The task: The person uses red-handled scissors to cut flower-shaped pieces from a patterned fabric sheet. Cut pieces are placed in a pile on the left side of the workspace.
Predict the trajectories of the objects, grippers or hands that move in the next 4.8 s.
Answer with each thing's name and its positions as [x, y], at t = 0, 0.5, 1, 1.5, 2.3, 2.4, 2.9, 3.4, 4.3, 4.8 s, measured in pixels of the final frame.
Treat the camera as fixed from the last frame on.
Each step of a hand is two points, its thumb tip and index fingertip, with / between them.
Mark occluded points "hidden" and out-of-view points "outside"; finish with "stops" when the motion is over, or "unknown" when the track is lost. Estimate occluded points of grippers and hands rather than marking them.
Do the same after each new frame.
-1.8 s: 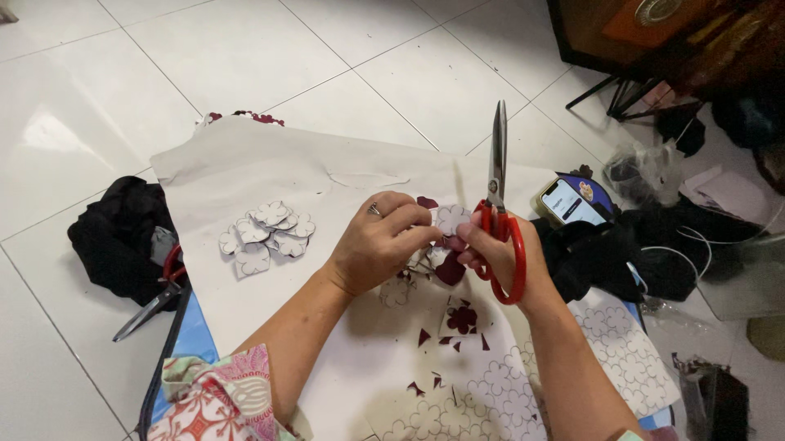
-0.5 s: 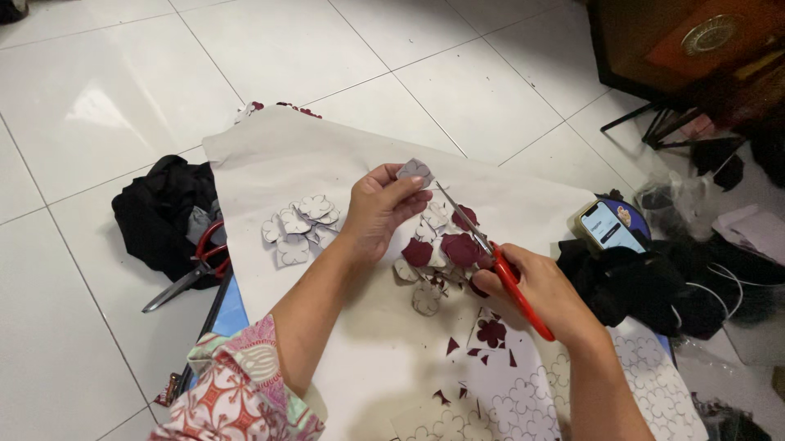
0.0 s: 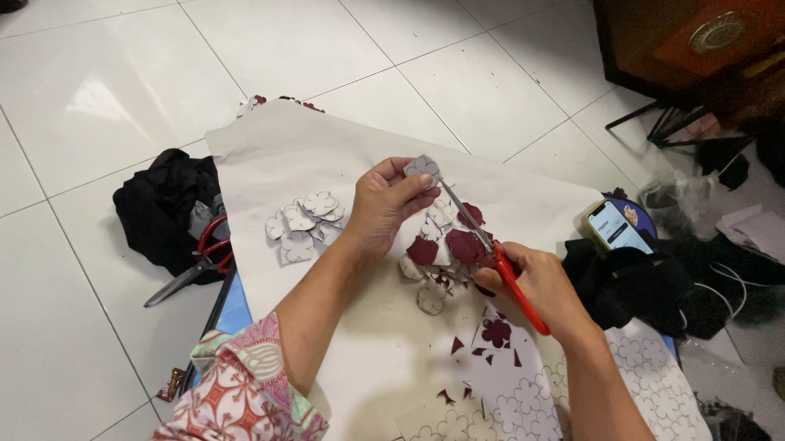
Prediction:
white flower-outlined fabric piece: [422, 170] [422, 167] [421, 167] [423, 170] [431, 177] [430, 175] [443, 186] [448, 188] stops
left hand: [424, 176]/[423, 166] [427, 175]/[425, 163] [427, 176]/[424, 161] [429, 178]/[426, 162] [438, 182]/[431, 170] [436, 182]/[431, 169] [452, 192]/[442, 181] [457, 187]/[452, 187] [459, 189]/[452, 187] [460, 194]/[452, 192]
right hand: [476, 274]/[494, 273] [471, 271]/[490, 275] [478, 272]/[488, 280] [477, 270]/[487, 283] [486, 267]/[482, 279] [483, 266]/[482, 278] [491, 266]/[483, 276] [496, 264]/[487, 279] [524, 268]/[482, 287] [533, 274]/[481, 289]

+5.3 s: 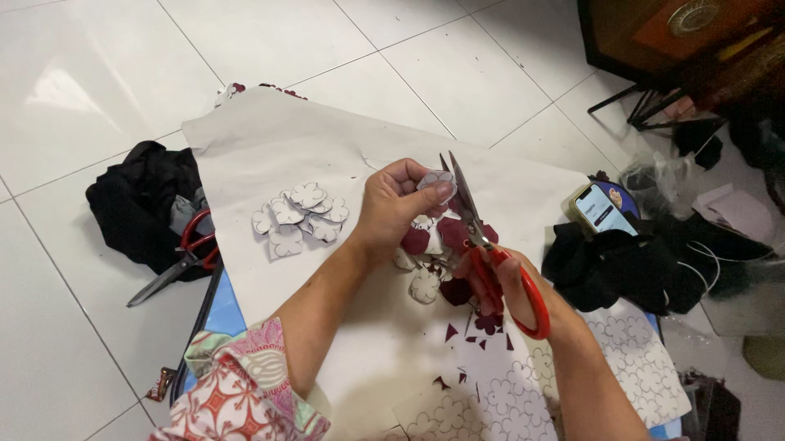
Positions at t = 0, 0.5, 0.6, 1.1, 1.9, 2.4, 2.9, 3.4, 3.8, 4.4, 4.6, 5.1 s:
red-handled scissors: [483, 244] [481, 245] [480, 245] [510, 233] [500, 243] [502, 244] [505, 243] [507, 245] [498, 240] [490, 239] stops
white flower-outlined fabric piece: [438, 185] [437, 187] [437, 187] [433, 177] [426, 165] [428, 168] [429, 170] [432, 174] stops
left hand: [445, 187]/[438, 186] [446, 189]/[436, 189] [446, 191]/[436, 188] [437, 185]/[439, 181] [429, 169]/[430, 175] [429, 176]/[431, 178] [431, 177]/[436, 177] [434, 180]/[439, 180] [441, 178]/[440, 174] stops
right hand: [518, 259]/[463, 280] [514, 265]/[467, 281] [516, 266]/[470, 281] [520, 241]/[487, 260] [501, 273]/[498, 268] [507, 269]/[498, 272] [516, 264]/[506, 274] [519, 265]/[500, 273] [517, 258]/[483, 266] [520, 255]/[473, 270] [529, 254]/[469, 272] [529, 251]/[467, 273]

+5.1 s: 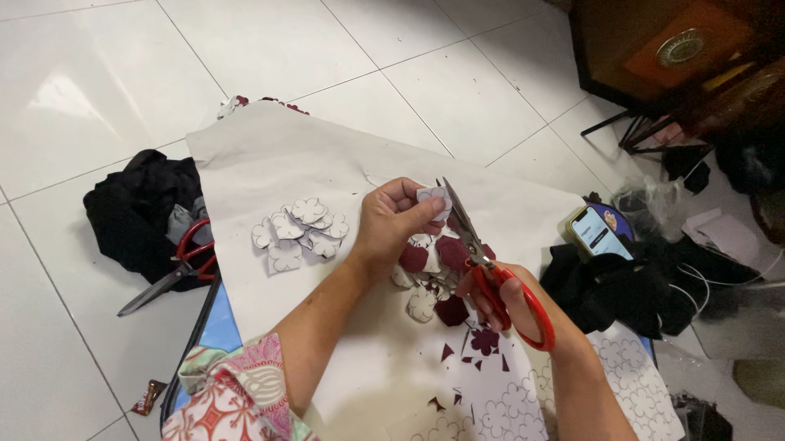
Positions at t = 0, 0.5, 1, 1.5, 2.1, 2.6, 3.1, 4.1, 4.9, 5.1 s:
red-handled scissors: [483, 263] [481, 264] [481, 263] [477, 260] [476, 261] [487, 266] [498, 270] [514, 229] [509, 217] [506, 215]
white flower-outlined fabric piece: [434, 202] [430, 197] [436, 204] [435, 203] [436, 205] [433, 207] [436, 211] [463, 217] [448, 218] [417, 183]
left hand: [439, 202]/[433, 202] [437, 197]/[431, 198] [443, 206]/[434, 206] [441, 204]/[435, 202] [443, 207]/[434, 206] [441, 208]/[432, 208] [440, 216]/[434, 213] [461, 217]/[456, 214] [438, 211]/[437, 209] [410, 177]/[409, 177]
right hand: [527, 281]/[463, 297] [518, 282]/[463, 297] [519, 282]/[455, 294] [521, 285]/[462, 298] [523, 290]/[465, 298] [535, 286]/[483, 300] [546, 285]/[499, 308] [481, 251]/[480, 250] [482, 233]/[481, 244] [485, 224]/[485, 240]

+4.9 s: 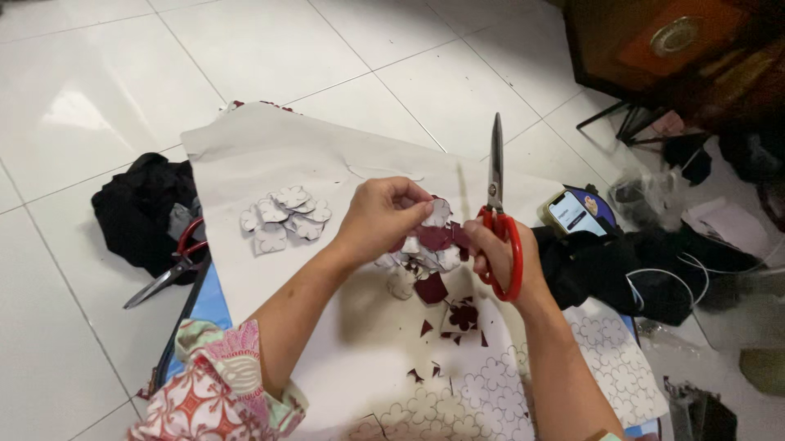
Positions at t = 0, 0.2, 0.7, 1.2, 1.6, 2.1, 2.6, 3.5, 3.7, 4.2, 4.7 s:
red-handled scissors: [495, 211] [494, 209] [489, 218] [484, 229] [463, 249] [460, 253] [458, 255] [456, 258] [455, 256] [466, 260] [483, 261]
white flower-outlined fabric piece: [437, 213] [406, 181] [442, 232] [421, 219] [417, 196] [422, 200] [423, 203] [424, 205] stops
left hand: [427, 207]/[427, 205] [399, 176]/[399, 176] [437, 242]/[441, 217] [427, 225]/[424, 225] [420, 196]/[418, 198] [427, 201]/[425, 204] [430, 204]/[424, 207] [430, 206]/[427, 210] [429, 208]/[425, 210] [432, 211]/[427, 212] [433, 211]/[431, 213]
right hand: [471, 227]/[471, 237] [474, 218]/[475, 234] [457, 241]/[460, 245] [471, 242]/[458, 248] [474, 266]/[439, 271] [493, 278]/[435, 278] [495, 286]/[433, 278] [501, 297]/[438, 286] [500, 293]/[441, 288] [518, 291]/[457, 293] [533, 291]/[479, 295]

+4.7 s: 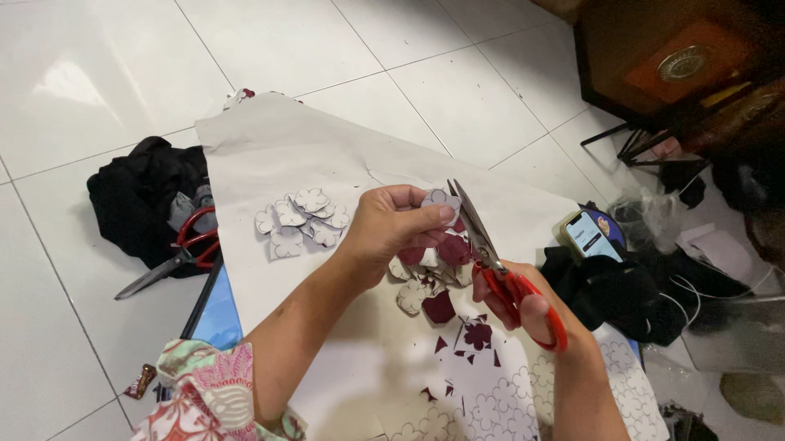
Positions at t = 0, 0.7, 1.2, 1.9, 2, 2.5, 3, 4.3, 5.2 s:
red-handled scissors: [494, 265] [494, 265] [492, 261] [497, 266] [498, 266] [529, 235] [506, 243] [516, 231] [477, 233]
white flower-outlined fabric piece: [442, 206] [439, 203] [439, 200] [437, 201] [437, 202] [354, 199] [283, 197] stops
left hand: [448, 210]/[444, 213] [447, 209]/[443, 211] [445, 208]/[442, 207] [440, 210]/[441, 208] [439, 212]/[442, 208] [306, 183]/[299, 176] [426, 262]/[423, 241] [452, 295]/[448, 281] [437, 247]/[440, 243]
right hand: [549, 298]/[485, 299] [546, 297]/[482, 300] [551, 287]/[475, 297] [556, 287]/[492, 310] [561, 288]/[494, 312] [576, 253]/[512, 271] [500, 248]/[488, 269] [494, 227]/[495, 248] [456, 252]/[454, 253]

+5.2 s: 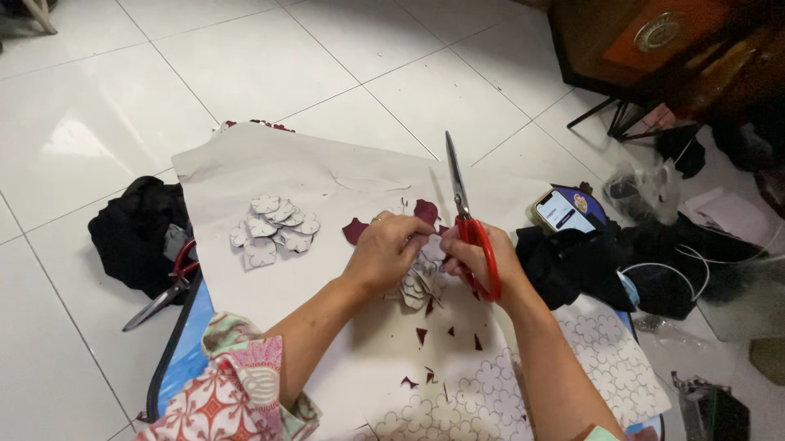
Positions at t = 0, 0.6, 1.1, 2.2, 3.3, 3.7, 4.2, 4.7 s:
red-handled scissors: [466, 219] [469, 219] [472, 218] [490, 211] [473, 221] [482, 217] [483, 222] [459, 245]
white flower-outlined fabric piece: hidden hidden hidden hidden [424, 236] [431, 236] [434, 230] [405, 201]
left hand: [425, 238]/[429, 233] [404, 232]/[407, 227] [429, 250]/[429, 238] [415, 223]/[396, 233] [420, 246]/[418, 230] [434, 242]/[434, 216] [432, 234]/[432, 230] [407, 194]/[410, 193]
right hand: [448, 241]/[446, 242] [451, 240]/[447, 243] [449, 243]/[448, 237] [467, 228]/[466, 230] [444, 243]/[450, 240] [446, 243]/[453, 236] [446, 244]/[450, 247] [451, 260]/[442, 261]

